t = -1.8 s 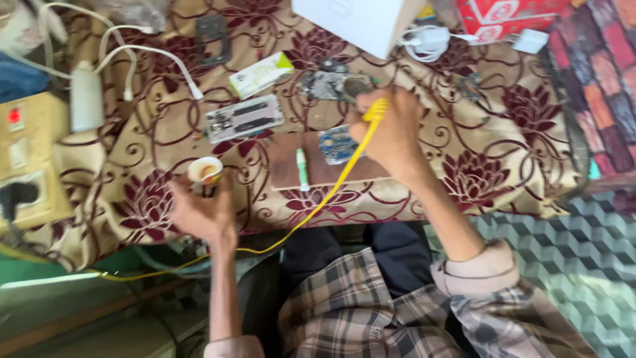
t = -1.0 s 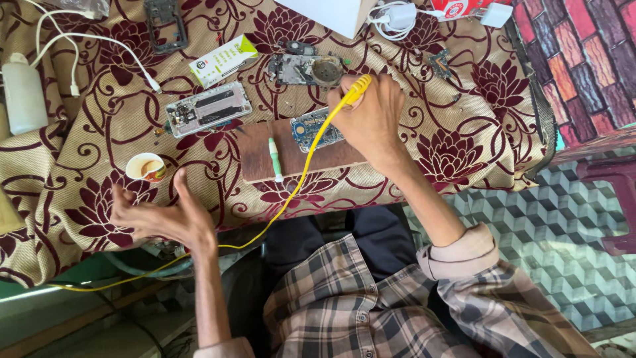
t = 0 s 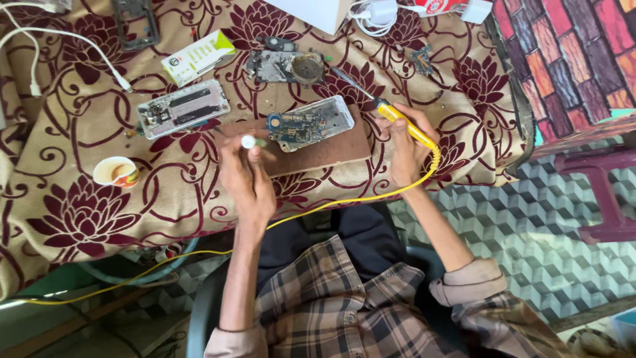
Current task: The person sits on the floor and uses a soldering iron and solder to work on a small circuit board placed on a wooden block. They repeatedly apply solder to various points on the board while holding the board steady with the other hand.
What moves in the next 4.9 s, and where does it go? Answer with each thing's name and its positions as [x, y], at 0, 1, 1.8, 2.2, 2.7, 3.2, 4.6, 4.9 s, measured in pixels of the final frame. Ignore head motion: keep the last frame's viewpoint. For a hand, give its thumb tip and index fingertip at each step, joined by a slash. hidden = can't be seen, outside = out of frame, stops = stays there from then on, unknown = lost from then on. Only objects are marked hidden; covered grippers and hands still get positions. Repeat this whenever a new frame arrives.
yellow soldering iron: [390, 112] [386, 128] [382, 132] [375, 134] [369, 77] [363, 70] [354, 76] [347, 75]
green and white screwdriver: [254, 142] [248, 134] [239, 123] [255, 120] [270, 135] [272, 140] stops
phone body with blue circuit board: [311, 124] [303, 133] [309, 133] [304, 135] [297, 130] [282, 130] [285, 126] [276, 130]
left hand: [255, 144]/[253, 139] [244, 132]/[252, 132] [231, 125]/[241, 119] [250, 120]/[259, 113] [268, 135]/[269, 129] [270, 149]/[271, 132] [275, 151]/[277, 136] [272, 150]/[273, 138]
right hand: [398, 119]/[396, 107] [408, 134]/[392, 122] [403, 135]/[386, 126] [386, 139]/[379, 129] [377, 81]/[374, 73] [372, 67]/[362, 73] [358, 74]/[354, 72] [352, 74]/[351, 74]

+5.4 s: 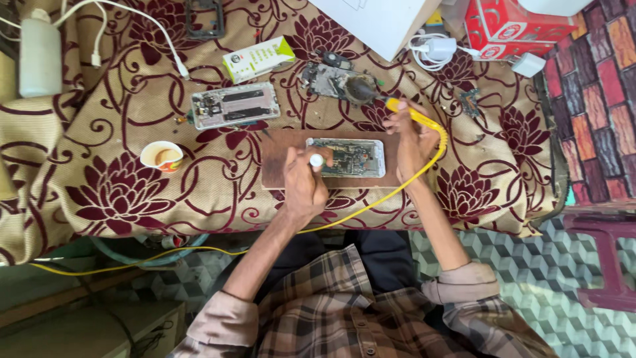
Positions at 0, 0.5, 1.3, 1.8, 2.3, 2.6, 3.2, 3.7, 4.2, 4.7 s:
yellow soldering iron: [396, 105] [434, 129] [408, 172] [402, 175] [398, 176] [402, 176] [415, 171] [421, 175] [415, 176] [416, 178]
right hand: [403, 108]/[400, 102] [459, 129]/[441, 146] [422, 174]/[414, 165] [413, 178]/[408, 168] [407, 177]/[404, 171] [413, 176]/[406, 169] [422, 174]/[420, 168] [437, 167]/[426, 174] [430, 170]/[420, 174] [429, 171]/[423, 178]

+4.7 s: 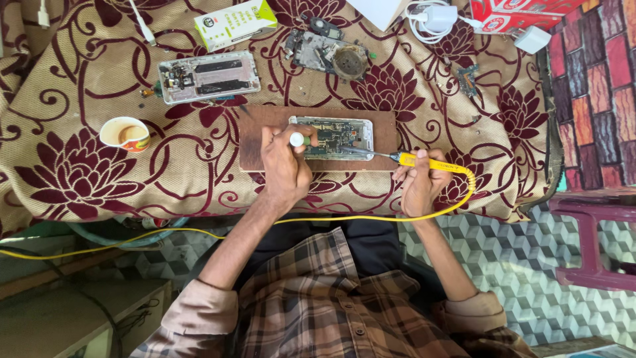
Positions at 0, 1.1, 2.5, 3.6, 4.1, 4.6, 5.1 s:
yellow soldering iron: [409, 160] [408, 162] [395, 98] [405, 150] [424, 139] [409, 76] [388, 83]
left hand: [295, 143]/[306, 130] [295, 146]/[306, 133] [301, 145]/[311, 133] [301, 157]/[308, 134] [293, 146]/[304, 136] stops
right hand: [424, 153]/[417, 160] [418, 154]/[420, 163] [366, 104]/[386, 96] [399, 136]/[413, 159] [436, 138]/[433, 140] [415, 76]/[409, 72] [392, 81]/[386, 81]

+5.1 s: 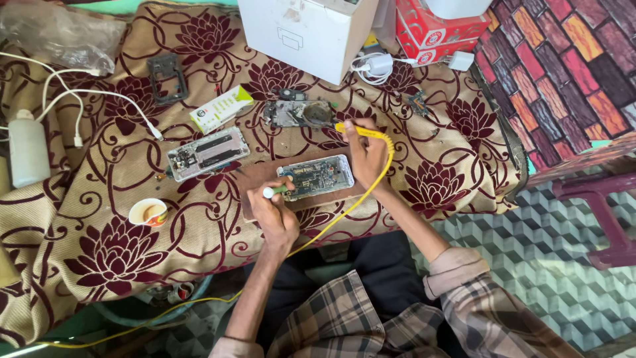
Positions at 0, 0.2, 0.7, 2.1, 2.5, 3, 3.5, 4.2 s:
yellow soldering iron: [347, 128] [350, 123] [352, 125] [373, 174] [374, 176] [381, 176] [377, 177] [389, 171]
green and white screwdriver: [277, 190] [277, 190] [278, 191] [275, 194] [275, 195] [279, 196] [285, 201] [296, 204]
left hand: [277, 191]/[281, 184] [276, 191]/[279, 183] [278, 192]/[282, 184] [275, 194]/[280, 184] [274, 194]/[278, 186] [277, 195]/[282, 187] [282, 199]/[287, 191] [288, 201]/[297, 196]
right hand: [349, 126]/[346, 127] [352, 124]/[349, 122] [353, 127]/[351, 124] [387, 174]/[377, 168] [389, 174]/[377, 171] [397, 173]/[384, 171] [391, 173]/[380, 169] [406, 166]/[392, 166]

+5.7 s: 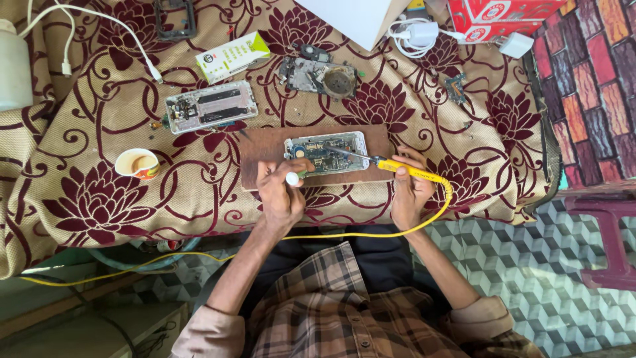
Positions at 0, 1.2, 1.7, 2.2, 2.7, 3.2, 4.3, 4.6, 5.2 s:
yellow soldering iron: [390, 165] [376, 179] [391, 147] [384, 153] [383, 153] [382, 153] [356, 115] [348, 117] [365, 82]
green and white screwdriver: [298, 176] [301, 175] [296, 165] [298, 169] [299, 168] [296, 166] [297, 168] [293, 163] [291, 161]
phone body with blue circuit board: [327, 154] [322, 149] [321, 150] [323, 149] [322, 149] stops
right hand: [400, 165]/[394, 158] [386, 180]/[386, 168] [416, 143]/[408, 138] [400, 154]/[398, 150] [400, 152]/[397, 149] [401, 155]/[398, 149] [356, 100]/[366, 117] [337, 102]/[346, 121] [347, 80]/[356, 101]

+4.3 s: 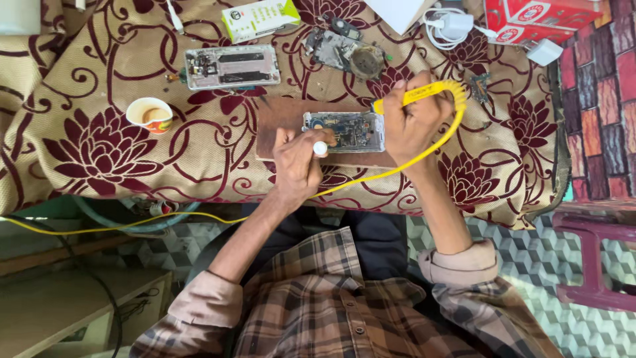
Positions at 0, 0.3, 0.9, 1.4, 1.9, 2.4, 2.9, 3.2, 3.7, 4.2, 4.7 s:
yellow soldering iron: [396, 100] [388, 100] [404, 68] [399, 93] [412, 99] [437, 128] [428, 139] [422, 133] [412, 122] [404, 120] [405, 94]
green and white screwdriver: [322, 147] [319, 142] [316, 139] [314, 138] [316, 139] [317, 140] [308, 136] stops
right hand: [399, 85]/[406, 103] [379, 83]/[384, 104] [386, 64]/[390, 87] [394, 78]/[400, 104] [410, 85]/[407, 105] [471, 133]/[443, 125] [464, 144]/[437, 137] [451, 127]/[425, 131] [436, 108]/[419, 117] [423, 101]/[418, 116] [402, 74]/[417, 101]

